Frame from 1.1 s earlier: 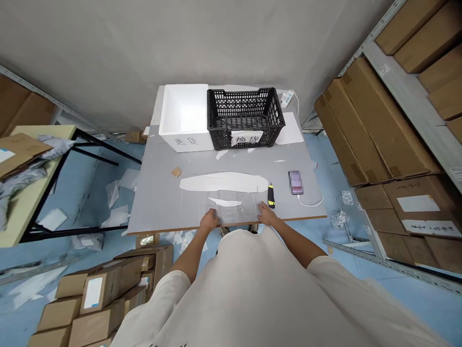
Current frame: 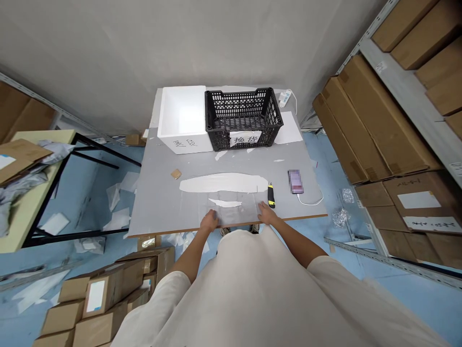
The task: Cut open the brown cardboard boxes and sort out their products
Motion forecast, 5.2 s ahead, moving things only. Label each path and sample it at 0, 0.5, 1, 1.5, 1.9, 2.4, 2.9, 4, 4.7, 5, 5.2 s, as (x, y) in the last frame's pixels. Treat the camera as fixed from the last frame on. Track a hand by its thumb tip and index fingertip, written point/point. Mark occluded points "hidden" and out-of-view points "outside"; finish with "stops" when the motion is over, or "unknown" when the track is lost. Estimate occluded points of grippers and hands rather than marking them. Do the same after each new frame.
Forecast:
small cardboard box with white label: (102, 293) (102, 293) (102, 293) (102, 293) (102, 293) (102, 293) (102, 293) (104, 291) (113, 284) stops
left hand: (217, 219)/(216, 213) (221, 216)/(219, 209) (231, 214)/(229, 207) (231, 215)/(228, 208) (230, 217)/(228, 210) (211, 231)/(209, 223) unknown
right hand: (259, 216)/(259, 204) (261, 212)/(260, 202) (265, 210)/(262, 200) (262, 210)/(259, 201) (261, 210)/(258, 202) (242, 214)/(237, 207) (155, 283)/(145, 278) (98, 287)/(99, 279) (113, 285)/(89, 283) (112, 284)/(86, 287) (109, 286)/(85, 288)

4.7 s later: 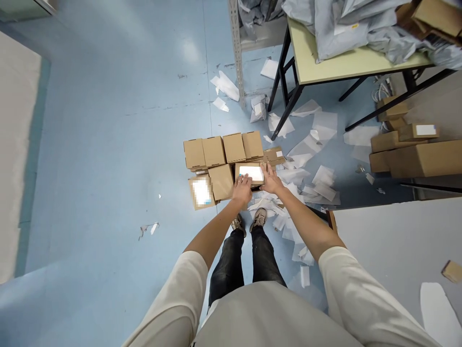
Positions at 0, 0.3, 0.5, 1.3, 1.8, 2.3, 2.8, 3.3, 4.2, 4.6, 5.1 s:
small cardboard box with white label: (250, 173) (250, 175) (253, 177) (376, 237) (435, 312) (438, 323) (435, 327) stops
small plain cardboard box: (221, 181) (221, 181) (221, 181) (221, 181) (221, 181) (221, 181) (221, 181) (223, 181) (228, 181) (243, 185) (385, 243)
left hand: (249, 190)/(252, 178) (249, 191)/(252, 179) (251, 196)/(255, 182) (399, 302)/(437, 294) outside (420, 322)/(440, 309) (253, 228)/(261, 210) (211, 205)/(215, 192) (212, 204)/(216, 192) (224, 208)/(226, 193) (383, 284)/(403, 260)
right hand: (259, 188)/(262, 165) (261, 188)/(260, 165) (264, 193)/(264, 170) (402, 305)/(457, 299) outside outside (285, 234)/(291, 220) (221, 203)/(228, 190) (217, 200)/(231, 187) (229, 210)/(248, 197) (379, 286)/(437, 298)

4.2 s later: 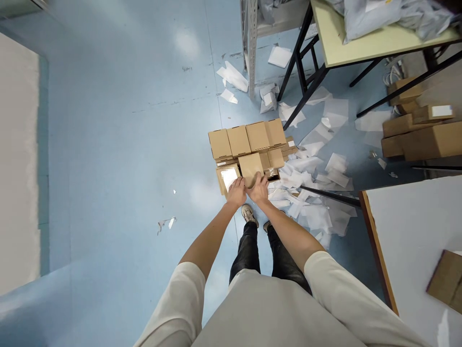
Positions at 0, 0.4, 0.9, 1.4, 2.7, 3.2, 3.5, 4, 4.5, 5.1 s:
small plain cardboard box: (251, 169) (270, 171) (422, 211) (449, 244) (444, 246) (444, 246) (444, 246) (444, 246) (449, 247) outside
small cardboard box with white label: (229, 177) (229, 177) (229, 177) (229, 177) (230, 179) (261, 181) (338, 192) (453, 222) (456, 213) outside
left hand: (243, 189)/(245, 179) (262, 191)/(262, 177) (439, 242)/(459, 220) outside (231, 199)/(227, 185) (259, 206)/(257, 189) (339, 226)/(344, 203) (460, 250)/outside outside outside
right hand: (246, 187)/(259, 173) (266, 193)/(284, 179) (434, 245)/outside outside unknown

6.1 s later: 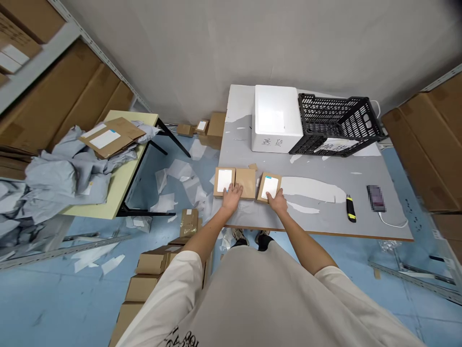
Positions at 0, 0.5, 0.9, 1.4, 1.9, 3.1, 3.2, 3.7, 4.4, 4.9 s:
small cardboard box with white label: (269, 187) (265, 185) (278, 184) (310, 191) (311, 192) (315, 190) (314, 189) (312, 195) (316, 193) (313, 197)
left hand: (235, 197)/(244, 187) (258, 196)/(259, 187) (282, 195)/(281, 185) (320, 202)/(318, 191) (318, 206)/(309, 198) (317, 183)/(310, 180) (316, 187)/(310, 182) (314, 194)/(306, 187) (318, 190)/(309, 184) (314, 199)/(308, 191)
right hand: (268, 192)/(282, 187) (272, 190)/(276, 186) (291, 189)/(289, 186) (331, 198)/(328, 193) (331, 190)/(329, 179) (347, 186)/(342, 183) (346, 187)/(342, 185) (341, 193)/(338, 191) (347, 191)/(342, 189) (341, 197)/(338, 193)

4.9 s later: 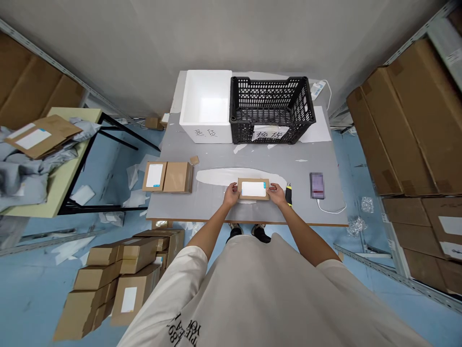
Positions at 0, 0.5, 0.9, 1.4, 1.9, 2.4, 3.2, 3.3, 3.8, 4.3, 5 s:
small cardboard box with white label: (253, 189) (254, 186) (255, 185) (255, 182) (241, 181) (255, 180) (245, 178) (241, 178) (242, 181) (254, 187) (256, 187)
left hand: (240, 191)/(237, 184) (241, 181)/(237, 176) (242, 185)/(239, 182) (241, 182)/(239, 179) (248, 182)/(245, 175) (246, 185)/(244, 177) (250, 184)/(243, 176) (242, 182)/(233, 175) (230, 185)/(230, 181) (241, 192)/(240, 187) (247, 203)/(252, 191)
right hand: (267, 189)/(270, 185) (270, 181)/(271, 179) (270, 184)/(269, 186) (269, 182)/(270, 185) (252, 184)/(259, 179) (261, 182)/(267, 177) (264, 184)/(264, 185) (261, 186)/(262, 186) (256, 186)/(260, 180) (267, 192)/(270, 189) (283, 198)/(289, 197)

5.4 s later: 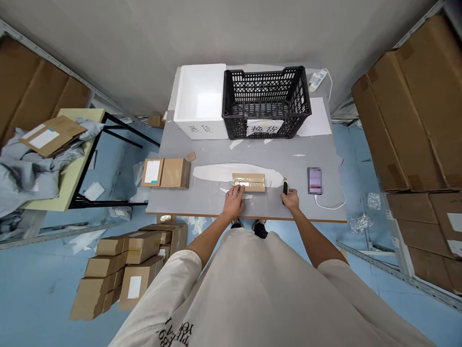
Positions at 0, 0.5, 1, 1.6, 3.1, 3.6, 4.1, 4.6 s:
black and yellow utility knife: (285, 189) (277, 179) (253, 182) (246, 182) (285, 178) (278, 182) (272, 181) (277, 187)
left hand: (240, 201)/(245, 186) (239, 202)/(244, 187) (238, 203)/(242, 188) (236, 203)/(241, 188) (244, 196)/(248, 186) (254, 190)/(256, 183) stops
right hand: (283, 194)/(288, 191) (278, 183)/(276, 179) (257, 186)/(256, 183) (250, 185)/(248, 181) (290, 183)/(288, 180) (286, 185)/(282, 181) (282, 183)/(276, 182) (280, 189)/(277, 188)

